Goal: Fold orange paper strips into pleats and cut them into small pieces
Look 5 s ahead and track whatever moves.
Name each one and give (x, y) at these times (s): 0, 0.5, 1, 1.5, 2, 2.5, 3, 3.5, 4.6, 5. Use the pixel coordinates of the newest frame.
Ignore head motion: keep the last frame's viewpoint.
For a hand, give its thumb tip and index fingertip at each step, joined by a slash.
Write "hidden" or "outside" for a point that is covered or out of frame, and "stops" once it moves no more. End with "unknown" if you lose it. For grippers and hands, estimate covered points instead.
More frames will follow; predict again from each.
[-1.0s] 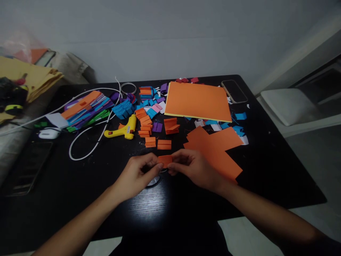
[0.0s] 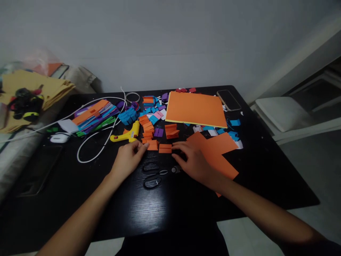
small pleated orange paper piece: (148, 143) (147, 145) (146, 142) (141, 139) stops
small pleated orange paper piece: (165, 148) (165, 149) hidden hidden hidden (166, 150) (165, 157) (162, 157) (155, 157) (153, 155)
left hand: (148, 144)/(142, 154) (154, 152)/(151, 153) (151, 151)/(154, 146) (142, 144)/(145, 144) (148, 153)/(151, 154) (148, 151)/(150, 151) (156, 158)/(158, 149) (161, 161)/(162, 151) (155, 152)/(155, 152) (157, 154)/(154, 151)
right hand: (174, 153)/(170, 148) (171, 148)/(165, 146) (160, 152)/(154, 149) (153, 158)/(150, 151) (158, 156)/(154, 153) (172, 150)/(163, 148) (169, 153)/(164, 157) (162, 163)/(161, 152) (175, 135)/(173, 135) (182, 134)/(177, 135)

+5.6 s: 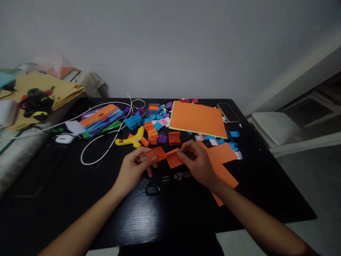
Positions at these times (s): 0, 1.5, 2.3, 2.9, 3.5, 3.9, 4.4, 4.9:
small pleated orange paper piece: (156, 155) (165, 172) (171, 167) (162, 158) (168, 169) (166, 171) (167, 184) (166, 176)
loosely pleated orange paper piece: (174, 158) (164, 168) (169, 163) (160, 154) (166, 165) (164, 167) (164, 176) (164, 171)
loosely pleated orange paper piece: (174, 138) (174, 138) (174, 138) (175, 142) (165, 156) (163, 160) (163, 169) (163, 166)
left hand: (159, 156)/(154, 155) (166, 168)/(159, 167) (169, 164)/(161, 165) (161, 158)/(152, 156) (164, 164)/(154, 162) (164, 168)/(152, 163) (157, 178)/(153, 171) (164, 174)/(154, 169)
right hand: (176, 151)/(182, 153) (169, 168)/(169, 163) (178, 154)/(176, 150) (178, 141)/(175, 139) (168, 158)/(165, 154) (170, 163)/(166, 155) (172, 171)/(167, 165) (167, 168)/(166, 162)

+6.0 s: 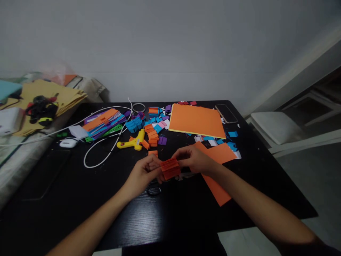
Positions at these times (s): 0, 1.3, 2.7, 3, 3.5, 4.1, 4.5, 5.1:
small pleated orange paper piece: (170, 171) (175, 139) stops
loosely pleated orange paper piece: (170, 169) (175, 137) stops
loosely pleated orange paper piece: (169, 165) (175, 134) stops
black-handled scissors: (166, 181) (166, 181) (158, 163) hidden hidden hidden hidden hidden
long orange paper strip: (212, 157) (210, 157) (189, 167) (166, 179) (157, 178) (148, 177) (148, 180) (144, 187)
left hand: (169, 168)/(162, 169) (164, 166)/(165, 166) (162, 163)/(162, 165) (162, 162)/(164, 171) (161, 162)/(165, 163) (161, 165)/(162, 164) (162, 164)/(162, 165) (161, 160)/(157, 166)
right hand: (172, 167)/(172, 162) (204, 165)/(193, 155) (187, 155)/(185, 150) (165, 159)/(163, 153) (161, 157)/(159, 156) (163, 158)/(160, 149) (159, 155)/(163, 156) (157, 161)/(159, 164)

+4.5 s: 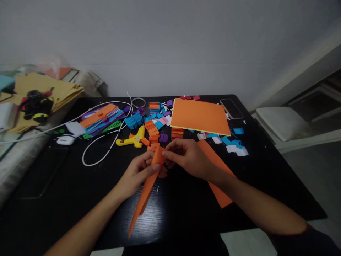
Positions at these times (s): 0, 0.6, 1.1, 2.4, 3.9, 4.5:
long orange paper strip: (148, 185) (144, 195) (143, 194) (142, 197) (150, 193) (151, 192)
left hand: (163, 164)/(163, 164) (162, 160)/(158, 165) (158, 159)/(155, 166) (160, 166)/(156, 170) (156, 157)/(156, 164) (165, 166)/(161, 172)
right hand: (160, 154)/(164, 155) (158, 160)/(160, 163) (157, 168)/(155, 158) (158, 170)/(156, 167) (160, 161)/(165, 161) (163, 151)/(168, 156)

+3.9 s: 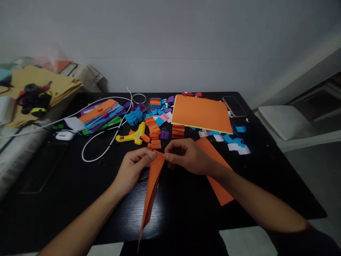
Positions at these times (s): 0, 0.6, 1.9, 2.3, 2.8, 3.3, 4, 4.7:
long orange paper strip: (151, 191) (151, 189) (169, 182) (172, 189) (174, 187) (180, 183) stops
left hand: (157, 154)/(157, 161) (166, 163)/(162, 169) (159, 155)/(152, 146) (164, 161)/(160, 154) (163, 165)/(161, 157) (161, 164)/(162, 154) (160, 164)/(163, 156) (160, 163)/(163, 157)
right hand: (161, 158)/(166, 159) (164, 148)/(168, 153) (160, 171)/(167, 172) (160, 156)/(161, 154) (159, 160)/(160, 152) (158, 162)/(160, 154) stops

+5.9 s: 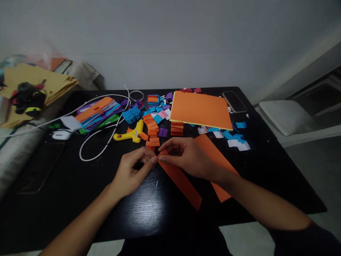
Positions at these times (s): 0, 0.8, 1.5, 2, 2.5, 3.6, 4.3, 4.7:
long orange paper strip: (180, 179) (177, 174) (178, 169) (181, 178) (176, 181) (180, 180) (173, 181) (169, 180)
left hand: (156, 157)/(156, 163) (152, 154)/(152, 161) (152, 149)/(150, 156) (166, 173)/(164, 177) (160, 181)/(162, 180) (162, 193)/(170, 185) (151, 197)/(156, 184) (146, 198)/(152, 183)
right hand: (156, 160)/(159, 152) (157, 155)/(159, 156) (166, 162)/(169, 166) (180, 175)/(180, 177) (184, 179)/(177, 182) (199, 179)/(188, 177) (199, 178)/(191, 175) (167, 194)/(157, 185)

